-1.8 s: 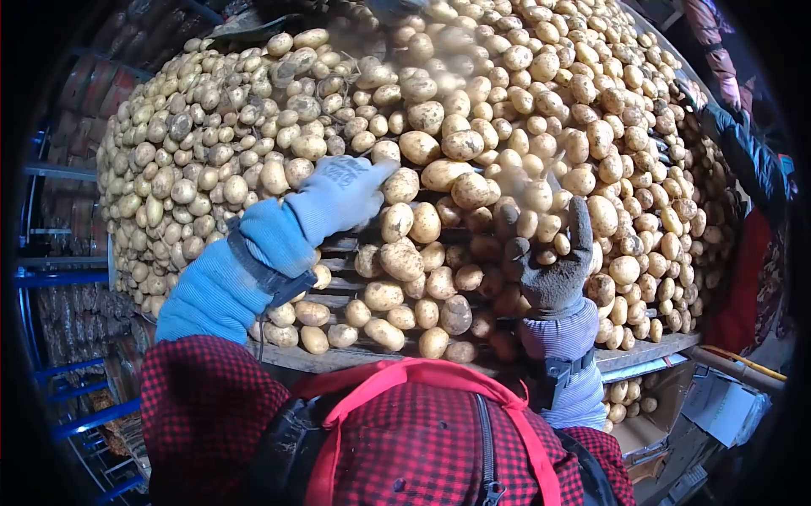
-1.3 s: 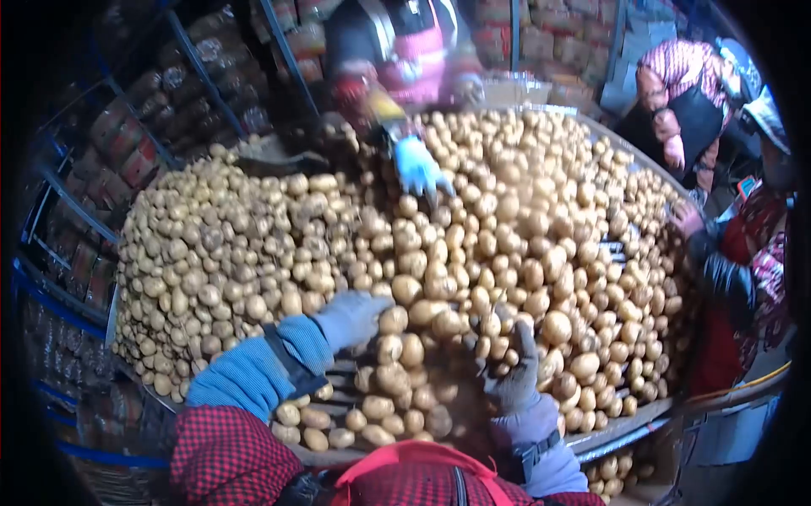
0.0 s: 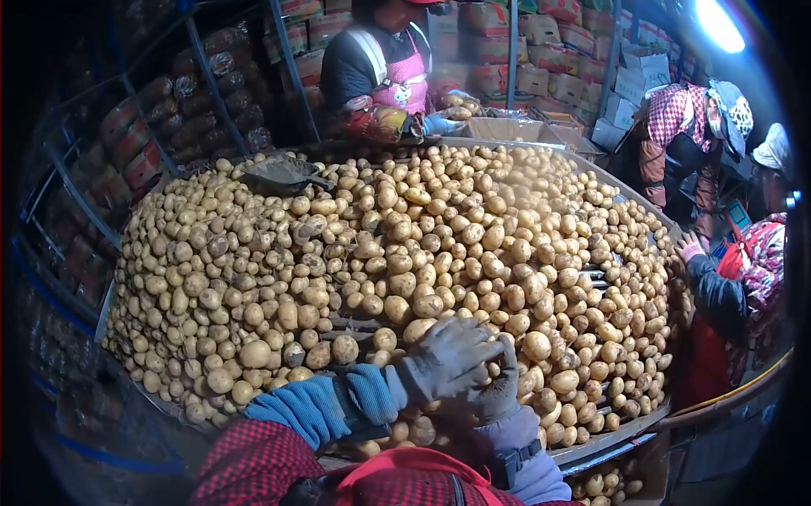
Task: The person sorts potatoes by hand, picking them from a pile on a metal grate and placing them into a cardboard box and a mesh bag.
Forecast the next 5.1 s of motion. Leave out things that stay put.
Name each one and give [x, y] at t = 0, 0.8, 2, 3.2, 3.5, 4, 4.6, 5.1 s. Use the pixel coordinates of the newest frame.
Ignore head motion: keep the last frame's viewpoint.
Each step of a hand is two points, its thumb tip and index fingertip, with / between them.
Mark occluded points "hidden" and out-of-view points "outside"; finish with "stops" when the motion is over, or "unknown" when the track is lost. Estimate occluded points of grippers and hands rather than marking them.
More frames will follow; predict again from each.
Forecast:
left hand: [484, 373]/[499, 347] [357, 302]/[360, 276] [358, 279]/[361, 262] [380, 284]/[386, 268] [371, 290]/[369, 276] [344, 299]/[364, 288] [366, 289]/[381, 276] [368, 285]/[379, 271]
right hand: [492, 351]/[488, 332] [481, 361]/[494, 328] [461, 365]/[497, 330] [465, 359]/[493, 331] [464, 359]/[497, 332] [463, 366]/[507, 327] [459, 364]/[501, 328] [464, 360]/[504, 327]

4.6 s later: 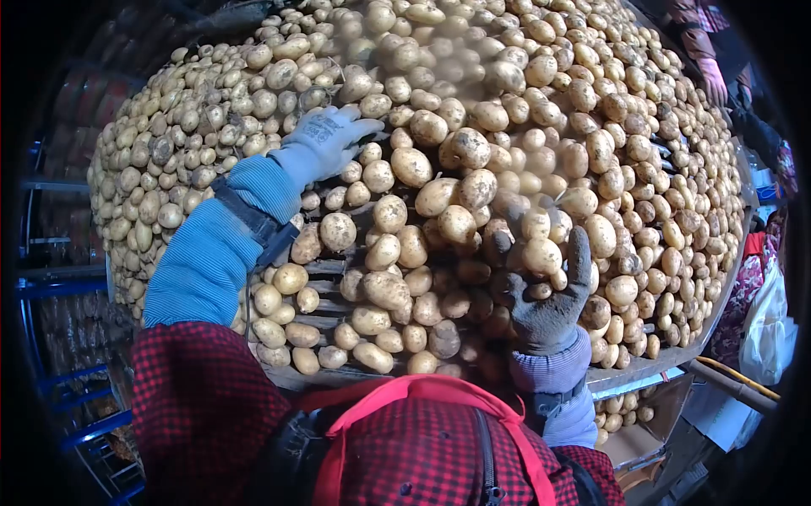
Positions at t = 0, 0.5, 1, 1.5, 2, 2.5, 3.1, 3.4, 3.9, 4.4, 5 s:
handful of small potatoes: [541, 253] [537, 250] [534, 245] [529, 248] [525, 250] [533, 251] [539, 263] [531, 281] [558, 340] [583, 441] [629, 454]
left hand: [358, 144]/[379, 122] [361, 137]/[375, 116] [355, 138]/[364, 125] [359, 145]/[370, 125] [358, 148]/[367, 131] [349, 157]/[352, 139] [364, 214]/[357, 188] [381, 209]/[375, 187] [586, 406]/[604, 383] [593, 500]/[612, 495] outside/[645, 500]
right hand: [500, 272]/[569, 222] [512, 275]/[570, 217] [518, 273]/[566, 219] [504, 275]/[568, 221] [505, 271]/[565, 218] [498, 285]/[569, 230] [502, 311]/[567, 263] [502, 340]/[570, 291] [585, 421]/[606, 392] outside/[606, 497] outside/[637, 498]

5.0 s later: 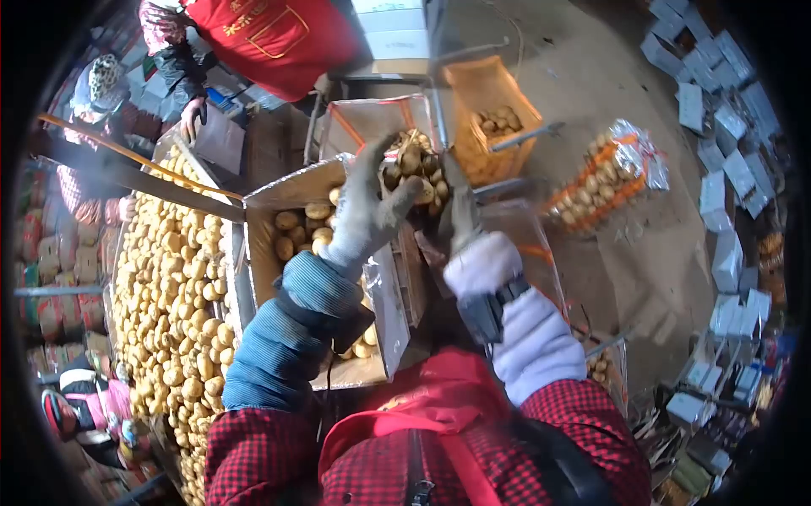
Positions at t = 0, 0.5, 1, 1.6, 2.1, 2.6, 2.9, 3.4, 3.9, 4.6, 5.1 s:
handful of small potatoes: [416, 175] [385, 138] hidden hidden hidden hidden hidden hidden hidden hidden hidden
smooth oval potato: hidden hidden hidden hidden [195, 375] [183, 398] [204, 385] [191, 390] [189, 386] [213, 442] [222, 436]
large oval potato: hidden hidden hidden hidden hidden hidden hidden [201, 455] [207, 443] [217, 423] [218, 415]
left hand: [410, 190]/[390, 149] [325, 362]/[305, 335] [320, 391]/[298, 368] [208, 446]/[190, 435] [195, 385]/[179, 371] [206, 453]/[184, 458] [206, 430]/[186, 434] [187, 449]/[175, 447] [217, 448]/[205, 440] [185, 480]/[178, 470] [214, 474]/[208, 469]
right hand: [445, 155]/[414, 155] [407, 119]/[401, 120] [332, 163]/[323, 155] [188, 375]/[180, 357] [190, 364]/[186, 352] [174, 399]/[168, 384] [201, 399]/[190, 376] [180, 374]/[175, 379] [176, 372]/[176, 379] [195, 439]/[192, 433] [203, 423]/[206, 424]

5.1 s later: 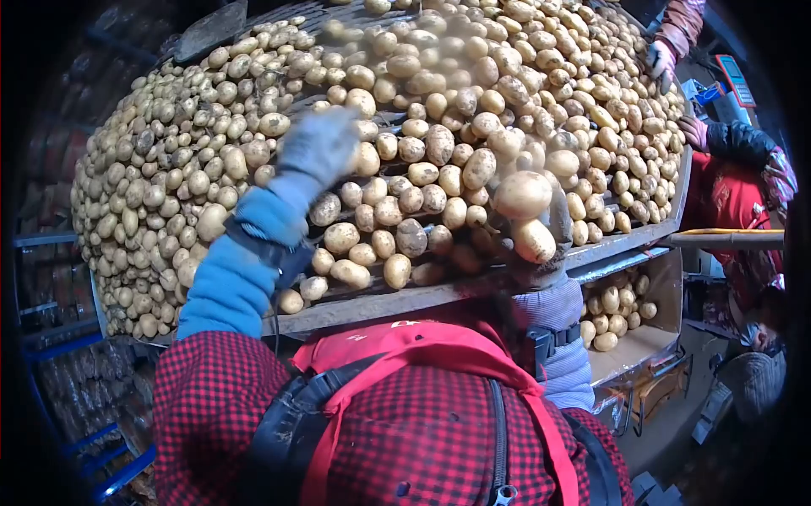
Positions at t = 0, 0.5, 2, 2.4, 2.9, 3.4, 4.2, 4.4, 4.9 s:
smooth oval potato: [533, 240] [542, 259] [542, 263] [556, 336] [583, 413] [578, 455] hidden hidden hidden
large oval potato: [522, 195] [535, 215] [543, 210] [549, 276] [598, 374] [595, 447] hidden hidden hidden
round speckled potato: [360, 104] [363, 103] [357, 109] [413, 160] [569, 260] [569, 274] [607, 328] [579, 308] [528, 280]
left hand: [358, 131]/[355, 110] [380, 110]/[354, 80] [338, 98]/[361, 77] [412, 131]/[436, 121] [583, 244]/[592, 237] [590, 255]/[584, 250] [610, 345]/[630, 297] [464, 217]/[461, 161] [357, 143]/[364, 109]
right hand: [563, 218]/[530, 190] [534, 233]/[532, 205] [572, 228]/[536, 201] [596, 313]/[575, 276] [617, 413]/[617, 383] [594, 464]/[601, 450] [619, 341]/[617, 305] [592, 298]/[576, 273] [528, 277]/[550, 230]

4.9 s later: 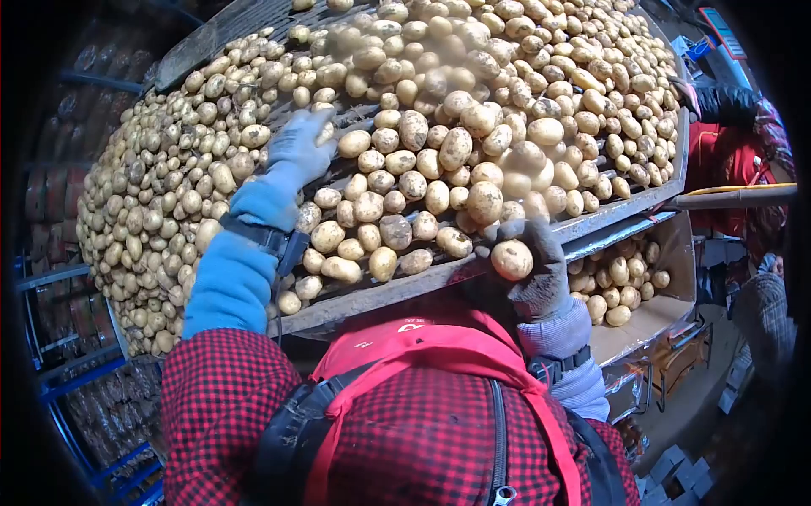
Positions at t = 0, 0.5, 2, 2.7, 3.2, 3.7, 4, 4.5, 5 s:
round speckled potato: [512, 259] [556, 288] [608, 200] hidden hidden hidden hidden hidden hidden
oval yellow potato: [323, 132] [564, 245] [601, 155] hidden hidden hidden hidden hidden hidden
large round potato: [209, 235] [209, 235] [209, 235] [209, 235] [210, 230] [446, 231] [443, 223] [481, 286] [547, 328]
pale round potato: hidden hidden hidden hidden hidden [183, 302] [194, 271] [349, 190] hidden
left hand: [331, 142]/[333, 108] [473, 214]/[486, 156] [468, 123]/[463, 82] [405, 186]/[377, 144] [225, 231]/[196, 215] [226, 256]/[188, 247] [209, 258]/[183, 261] [331, 161]/[362, 157] [591, 234]/[599, 184]
right hand: [511, 256]/[532, 204] [584, 263]/[558, 228] [635, 238]/[621, 186] [523, 211]/[497, 192] [526, 206]/[502, 189] [452, 205]/[422, 183] [464, 193]/[424, 198] [488, 236]/[450, 266] [571, 325]/[548, 294]

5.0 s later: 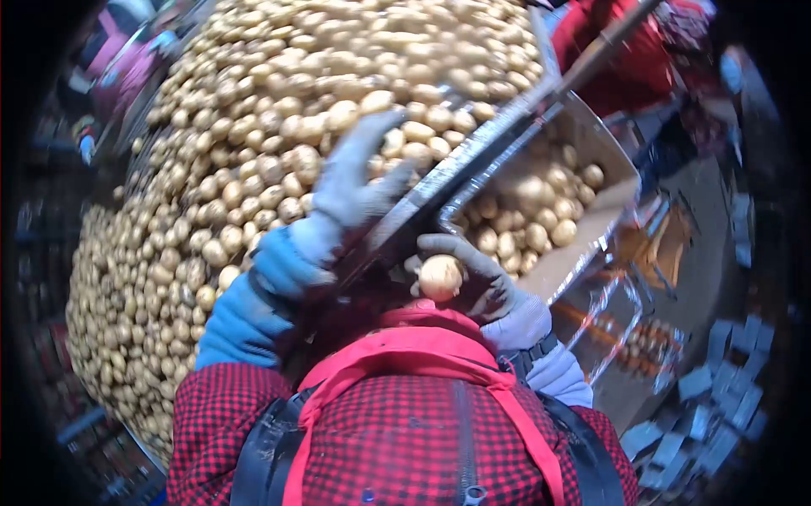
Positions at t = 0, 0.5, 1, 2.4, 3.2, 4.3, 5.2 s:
large round potato: [440, 277] [611, 294] hidden hidden hidden hidden hidden
left hand: [414, 165]/[400, 117] [388, 211]/[392, 177] [393, 216]/[392, 184] [214, 245]/[185, 218] [276, 272]/[234, 218] [305, 60]/[302, 24] [218, 111]/[198, 116]
right hand: [456, 263]/[425, 245] [633, 301]/[615, 281] [634, 293]/[632, 277] [375, 156]/[377, 133] [312, 260]/[289, 206] [332, 75]/[351, 33] [346, 68]/[370, 33]

